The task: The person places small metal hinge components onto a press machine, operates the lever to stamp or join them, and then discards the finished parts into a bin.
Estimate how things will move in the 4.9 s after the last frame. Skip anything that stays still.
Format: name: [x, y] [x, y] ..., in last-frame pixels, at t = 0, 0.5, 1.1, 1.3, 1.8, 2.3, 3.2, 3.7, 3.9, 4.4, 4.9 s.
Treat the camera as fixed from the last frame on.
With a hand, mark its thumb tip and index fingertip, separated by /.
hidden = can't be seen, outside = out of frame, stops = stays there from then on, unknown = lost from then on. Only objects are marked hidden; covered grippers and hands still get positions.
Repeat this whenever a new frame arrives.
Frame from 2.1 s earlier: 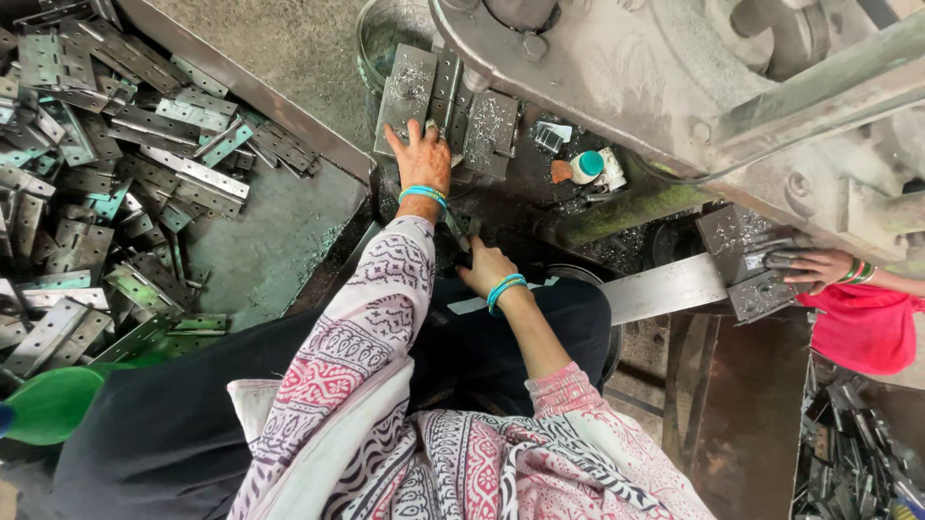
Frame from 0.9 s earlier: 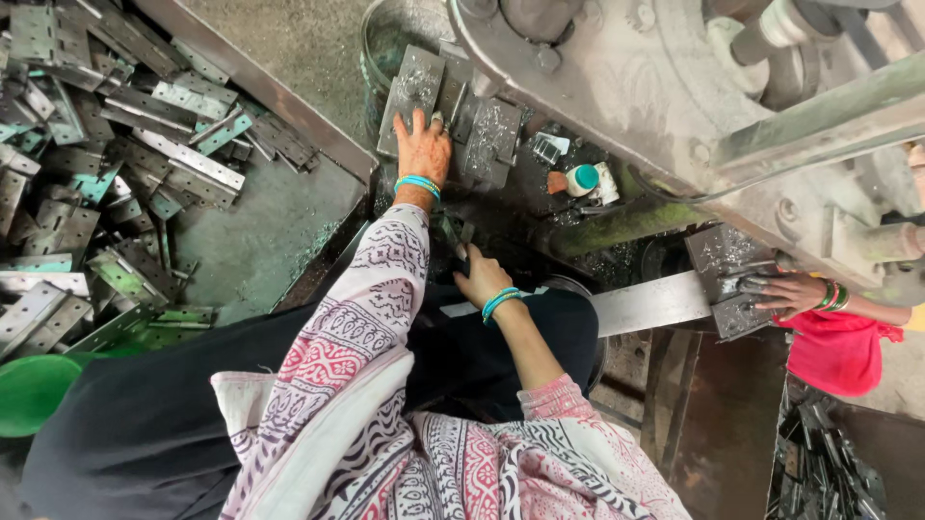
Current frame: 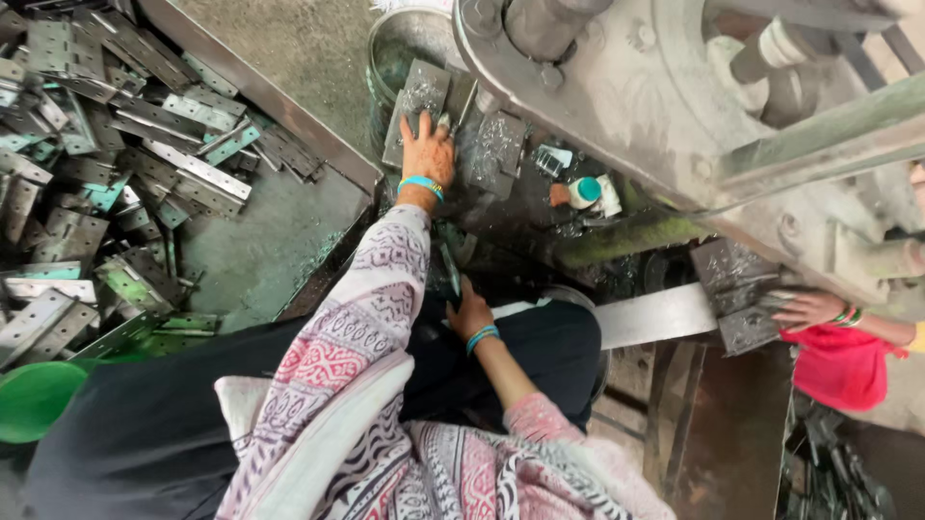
metal press lever handle: [451, 272] [457, 242] [460, 230] [461, 234] [460, 237] [459, 239] [453, 266] [445, 266] [450, 249] stops
steel hinge with holes: [461, 108] [451, 133] [453, 155] [468, 152] [446, 132] [455, 128] [453, 128] [448, 109] [447, 104] [454, 101] [459, 98]
left hand: [445, 143]/[445, 130] [434, 188]/[432, 175] [436, 184]/[442, 167] [431, 171]/[432, 148] [444, 178]/[440, 151] [443, 167]/[442, 159] [447, 164]/[442, 158] [436, 150]/[434, 142] [441, 153]/[438, 138] [441, 150]/[435, 132] [445, 150]/[443, 136]
right hand: [446, 303]/[464, 271] [457, 279]/[470, 249] [457, 241]/[480, 205] [482, 183]/[503, 161] [454, 184]/[445, 156] [459, 272]/[476, 239] [447, 295]/[465, 264] [439, 289]/[456, 260] [447, 285]/[465, 253] stops

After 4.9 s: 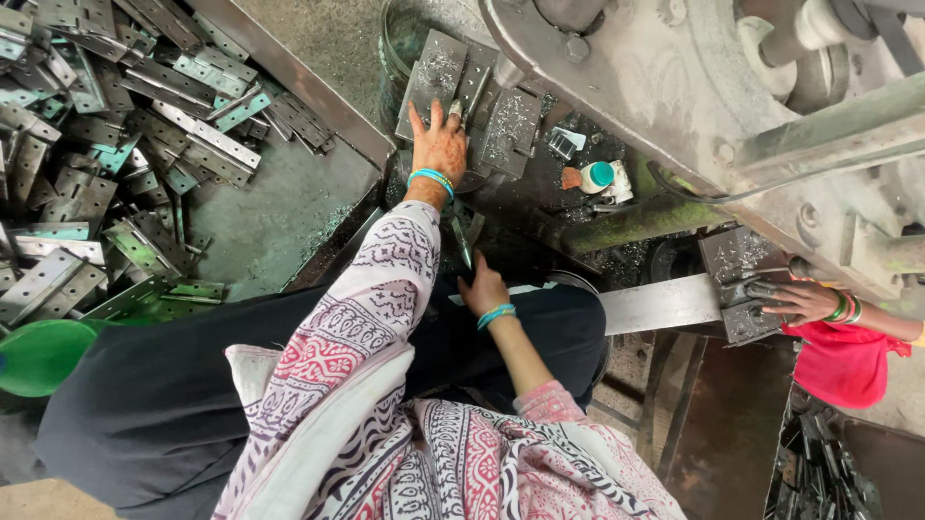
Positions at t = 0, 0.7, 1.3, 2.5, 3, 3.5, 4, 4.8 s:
metal press lever handle: [464, 246] [458, 250] [457, 259] [469, 234] [460, 237] [470, 237] [481, 236] [484, 239]
left hand: [460, 143]/[457, 129] [457, 145]/[454, 129] [461, 146]/[459, 130] [264, 184]/[221, 161] [171, 246]/[129, 242] [195, 240]/[163, 226] [278, 249]/[254, 229] [334, 158]/[322, 129]
right hand: [458, 277]/[476, 245] [454, 280]/[472, 249] [452, 284]/[469, 255] [462, 260]/[475, 231] [458, 266]/[472, 235] [469, 270]/[483, 239] [482, 269]/[494, 250] [487, 268]/[498, 246]

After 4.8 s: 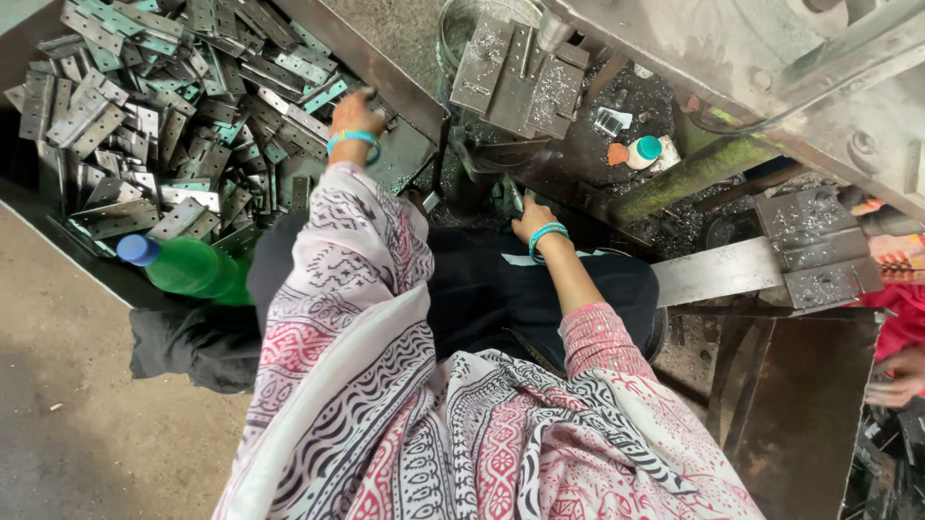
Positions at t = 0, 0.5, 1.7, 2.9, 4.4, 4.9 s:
metal press lever handle: [515, 196] [503, 192] [505, 208] [498, 187] [495, 201] [497, 196]
steel hinge with holes: [301, 194] [293, 187] [336, 186] [495, 91] [502, 57] [507, 54]
left hand: [379, 110]/[370, 85] [307, 201]/[291, 186] [341, 197]/[306, 178] [485, 125]/[481, 113] [492, 91]/[487, 86] [488, 98]/[490, 87]
right hand: [515, 222]/[528, 203] [507, 218]/[515, 196] [509, 234]/[520, 206] [492, 231]/[508, 199] [490, 237]/[507, 209] [492, 234]/[510, 206]

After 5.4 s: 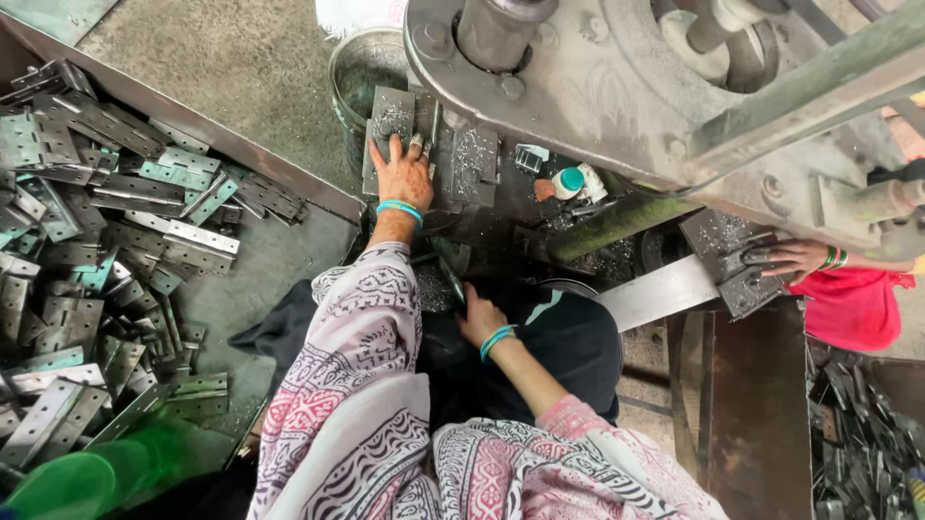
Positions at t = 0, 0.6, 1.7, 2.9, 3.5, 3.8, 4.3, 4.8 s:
metal press lever handle: [452, 279] [456, 257] [458, 254] [451, 289] [446, 288] [454, 262] [454, 280] [442, 273]
steel hinge with holes: [431, 130] [426, 180] [428, 165] [422, 141] [418, 128] [425, 118] [415, 106] [415, 106]
left hand: [424, 170]/[426, 149] [422, 218]/[420, 203] [423, 209]/[420, 191] [418, 177]/[415, 166] [417, 169]/[409, 163] [424, 168]/[418, 157] [404, 165]/[390, 144] [237, 270]/[201, 264]
right hand: [457, 310]/[468, 277] [458, 290]/[468, 256] [451, 216]/[449, 194] [450, 317]/[462, 284] [447, 319]/[459, 286] [461, 303]/[471, 269] [456, 307]/[464, 275] [450, 301]/[457, 270]

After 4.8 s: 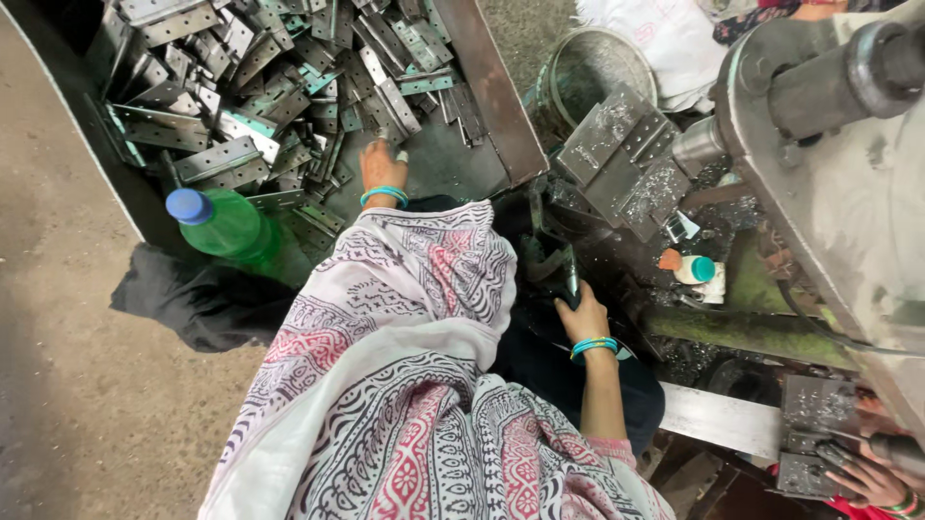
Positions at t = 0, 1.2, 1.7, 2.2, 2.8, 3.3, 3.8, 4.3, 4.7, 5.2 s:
metal press lever handle: [569, 274] [574, 276] [572, 271] [552, 287] [547, 286] [548, 283] [559, 281] [559, 284] [548, 287] [577, 268]
dark steel hinge with holes: hidden [598, 178] [617, 169] [625, 163] [629, 153] [633, 145] [640, 143] [643, 140] [651, 141] [617, 182]
left hand: [405, 154]/[386, 129] [575, 165]/[582, 126] [605, 208]/[598, 186] [596, 194]/[598, 187] [607, 181]/[604, 174] [607, 171]/[605, 165] [617, 183]/[609, 169] [613, 180]/[611, 169] [627, 172]/[622, 161] [579, 215]/[581, 210]
right hand: [558, 300]/[578, 280] [560, 301]/[583, 280] [555, 298]/[581, 276] [536, 309]/[561, 288] [533, 309]/[559, 288] [531, 309]/[557, 288] [548, 304]/[571, 284] [548, 308]/[572, 286] [535, 307]/[562, 288] [563, 297]/[586, 276]

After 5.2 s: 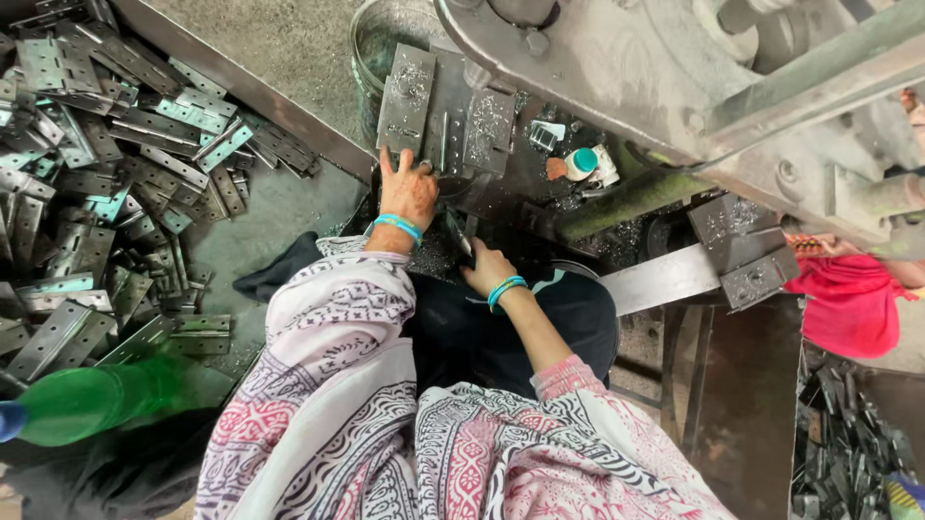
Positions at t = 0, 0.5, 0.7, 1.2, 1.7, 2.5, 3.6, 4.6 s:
metal press lever handle: [461, 237] [463, 235] [462, 227] [462, 227] [465, 228] [460, 257] [452, 255] [452, 240]
dark steel hinge with holes: [442, 143] [453, 162] [490, 187] [463, 128] [441, 132] [444, 114] [434, 92] [431, 86]
left hand: [428, 192]/[429, 185] [439, 168]/[443, 153] [433, 150]/[428, 139] [423, 155]/[418, 125] [434, 174]/[433, 163] [434, 151]/[434, 142] [431, 140]/[426, 128] [285, 189]/[259, 176]
right hand: [462, 270]/[474, 239] [463, 258]/[482, 228] [477, 203]/[503, 170] [474, 164]/[472, 146] [461, 249]/[469, 210] [459, 290]/[470, 257] [453, 285]/[464, 254] [448, 272]/[457, 239]

